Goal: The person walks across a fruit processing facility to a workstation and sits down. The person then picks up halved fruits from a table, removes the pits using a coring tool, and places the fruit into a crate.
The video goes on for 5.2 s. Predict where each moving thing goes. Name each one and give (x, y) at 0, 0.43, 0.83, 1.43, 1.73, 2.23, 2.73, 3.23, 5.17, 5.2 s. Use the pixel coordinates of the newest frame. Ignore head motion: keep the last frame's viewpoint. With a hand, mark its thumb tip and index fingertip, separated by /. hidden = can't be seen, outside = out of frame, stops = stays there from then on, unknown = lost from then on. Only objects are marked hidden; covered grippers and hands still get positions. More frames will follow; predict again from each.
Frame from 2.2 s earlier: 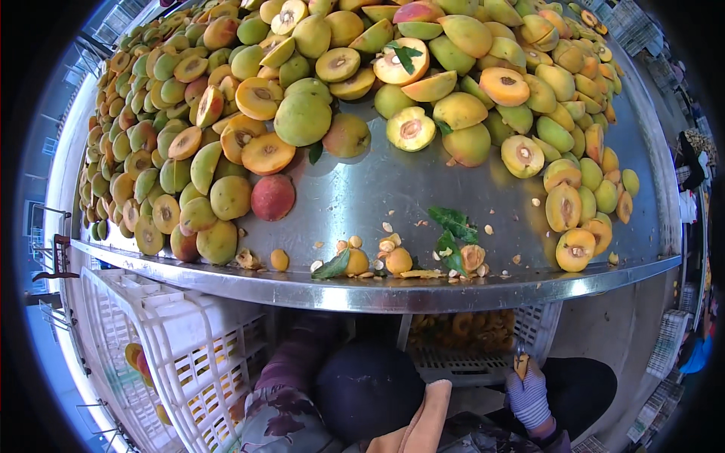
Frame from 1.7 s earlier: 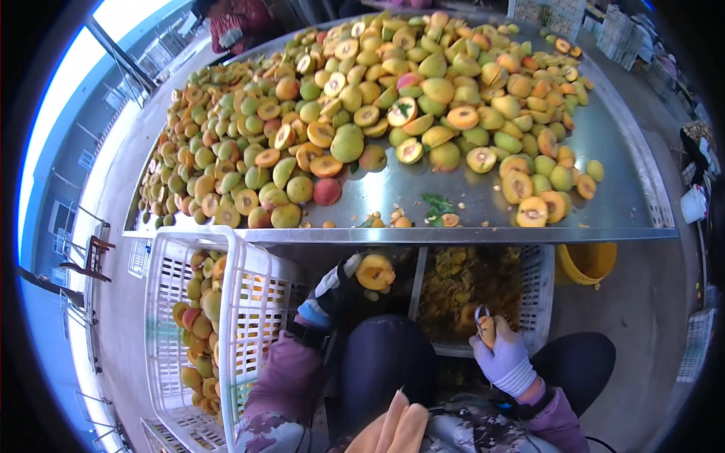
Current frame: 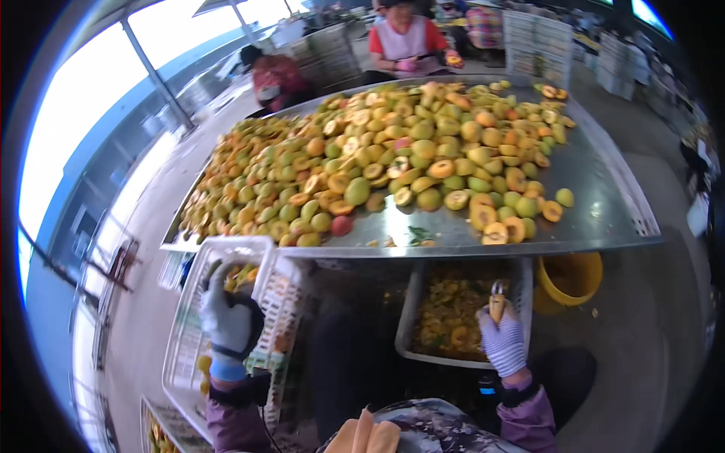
wooden-handled coring tool: (496, 304) (505, 321) (514, 319) (487, 323) (478, 326) (470, 332) (470, 336) (477, 340) (506, 327) (506, 327)
yellow-orange peach half: (483, 216) (483, 216) (493, 228) (470, 298) (473, 307) (472, 314) (476, 314) (491, 315) hidden hidden
pale yellow-green peach half: (457, 200) (457, 200) (457, 200) (457, 200) (457, 200) (457, 200) (457, 200) (457, 200) (463, 224) (466, 226)
left hand: (246, 289)/(234, 267) (474, 227)/(474, 204) (492, 232)/(485, 213) (451, 272)/(474, 279) (470, 294)/(479, 287) (459, 284)/(482, 302) (458, 285)/(482, 304) (485, 295)/(492, 308) (473, 226)/(458, 213) (476, 227)/(460, 218)
right hand: (478, 316)/(484, 314) (491, 329)/(504, 327) (500, 327)/(514, 323) (479, 332)/(493, 323) (470, 336)/(487, 329) (465, 343)/(482, 333) (457, 346)/(460, 339) (462, 343)/(456, 347) (492, 333)/(490, 340) (491, 334)/(490, 339)

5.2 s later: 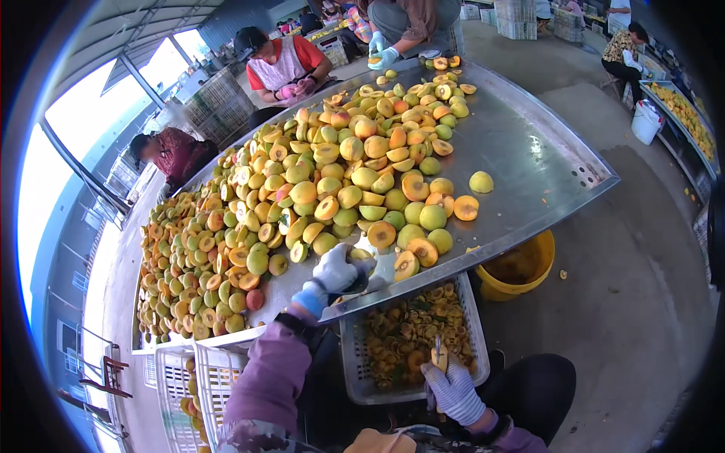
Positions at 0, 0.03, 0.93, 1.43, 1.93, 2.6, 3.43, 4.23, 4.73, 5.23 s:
wooden-handled coring tool: (439, 357) (441, 356) (407, 373) (393, 382) (391, 397) (390, 404) (415, 392) (470, 353) (415, 373) (409, 375)
pale yellow-green peach half: (360, 260) (362, 264) (362, 394) (366, 403) (372, 409) (387, 415) hidden hidden hidden hidden
orange peach half with red blush: (382, 234) (382, 234) (382, 234) (382, 234) (382, 234) (382, 234) (382, 234) (384, 245) (380, 340) (391, 369)
left hand: (369, 262)/(352, 250) (370, 264)/(354, 256) (342, 349)/(377, 344) (345, 354)/(387, 358) (354, 361)/(391, 370) (381, 368)/(398, 378) (182, 364)/(170, 354) (377, 249)/(379, 234) (374, 333)/(380, 318) (364, 356)/(397, 345)
right hand: (424, 370)/(428, 374) (423, 371)/(428, 372) (395, 384)/(409, 369) (393, 396)/(406, 380) (378, 411)/(380, 396) (379, 417)/(386, 426) (410, 376)/(407, 386) (453, 362)/(457, 364) (407, 384)/(423, 370) (402, 386)/(420, 373)

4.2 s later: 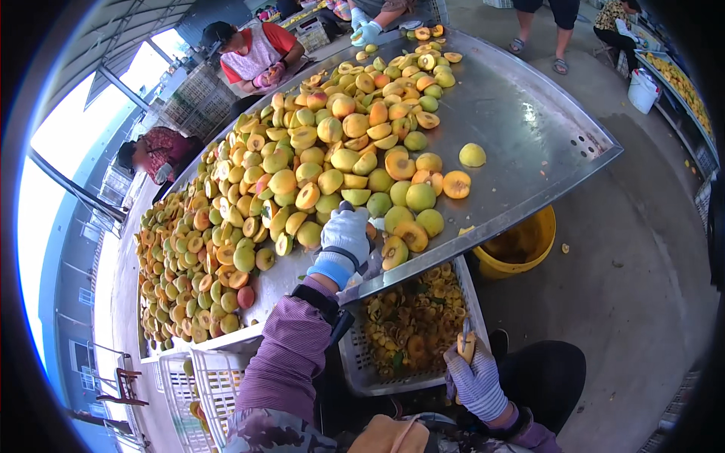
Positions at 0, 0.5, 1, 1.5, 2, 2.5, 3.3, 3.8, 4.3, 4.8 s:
wooden-handled coring tool: (466, 344) (407, 368) (402, 369) (399, 380) (398, 396) (385, 407) (418, 363) (423, 358) (410, 364) (397, 370)
orange peach half with red blush: (369, 231) (369, 335) (380, 369) (384, 371) (394, 376) (386, 384) hidden hidden hidden hidden
yellow peach half: (394, 253) (394, 253) (394, 253) (394, 253) (394, 253) (394, 253) (394, 253) (387, 243) (380, 356) (376, 374)
left hand: (362, 236)/(364, 219) (362, 328)/(368, 310) (349, 357)/(385, 341) (347, 349)/(397, 352) (370, 346)/(407, 364) (369, 344)/(400, 377) (302, 291)/(288, 263) (396, 246)/(372, 236) (355, 333)/(388, 323) (350, 351)/(390, 345)
right hand: (448, 355)/(452, 356) (400, 380)/(416, 365) (397, 381)/(414, 367) (389, 394)/(397, 376) (385, 406)/(396, 420) (380, 417)/(393, 429) (421, 373)/(433, 363) (417, 371)/(432, 355) (400, 375)/(419, 361) (393, 383)/(410, 367)

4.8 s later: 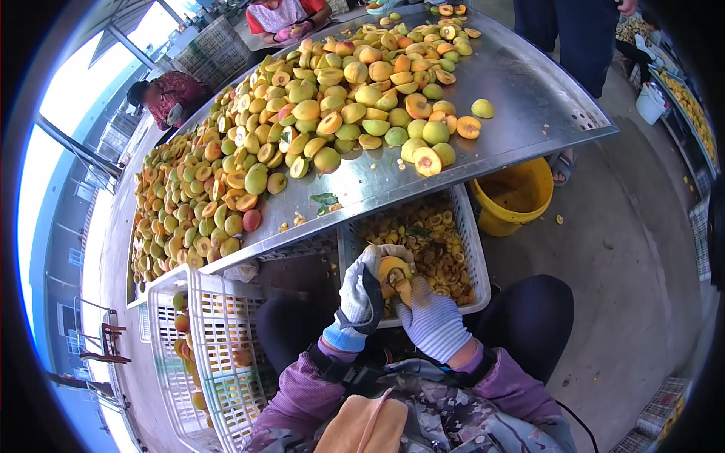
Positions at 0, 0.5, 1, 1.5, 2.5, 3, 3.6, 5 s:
wooden-handled coring tool: (403, 290) (403, 299) (403, 310) (407, 305) (453, 274) (411, 284) (396, 299) (437, 283)
yellow peach half: (392, 273) (394, 278) (403, 287) (387, 265) hidden hidden hidden hidden
orange peach half with reddish pit: (427, 162) (427, 162) (427, 162) (427, 162) (421, 170) (393, 257) (389, 278) hidden
left hand: (367, 248)/(403, 254) (366, 239)/(406, 257) (404, 267)/(412, 286) (357, 238)/(391, 246) (420, 170)/(415, 154) (386, 252)/(394, 238) (355, 250)/(399, 265) (300, 173)/(293, 149)
right hand: (399, 304)/(416, 288) (397, 310)/(391, 303) (390, 325)/(386, 318) (405, 312)/(405, 331) (439, 282)/(439, 288) (404, 294)/(423, 282) (389, 314)/(404, 296) (425, 288)/(426, 300)

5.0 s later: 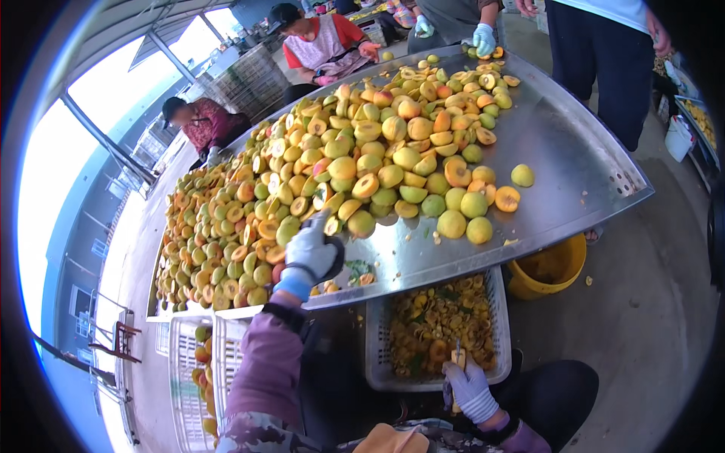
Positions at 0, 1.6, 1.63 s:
wooden-handled coring tool: (459, 360) (415, 369) (415, 369)
left hand: (334, 240)/(327, 212) (380, 349)/(413, 336) (381, 348)/(414, 337)
right hand: (447, 365)/(446, 375) (411, 381)/(427, 361) (409, 381)/(425, 363)

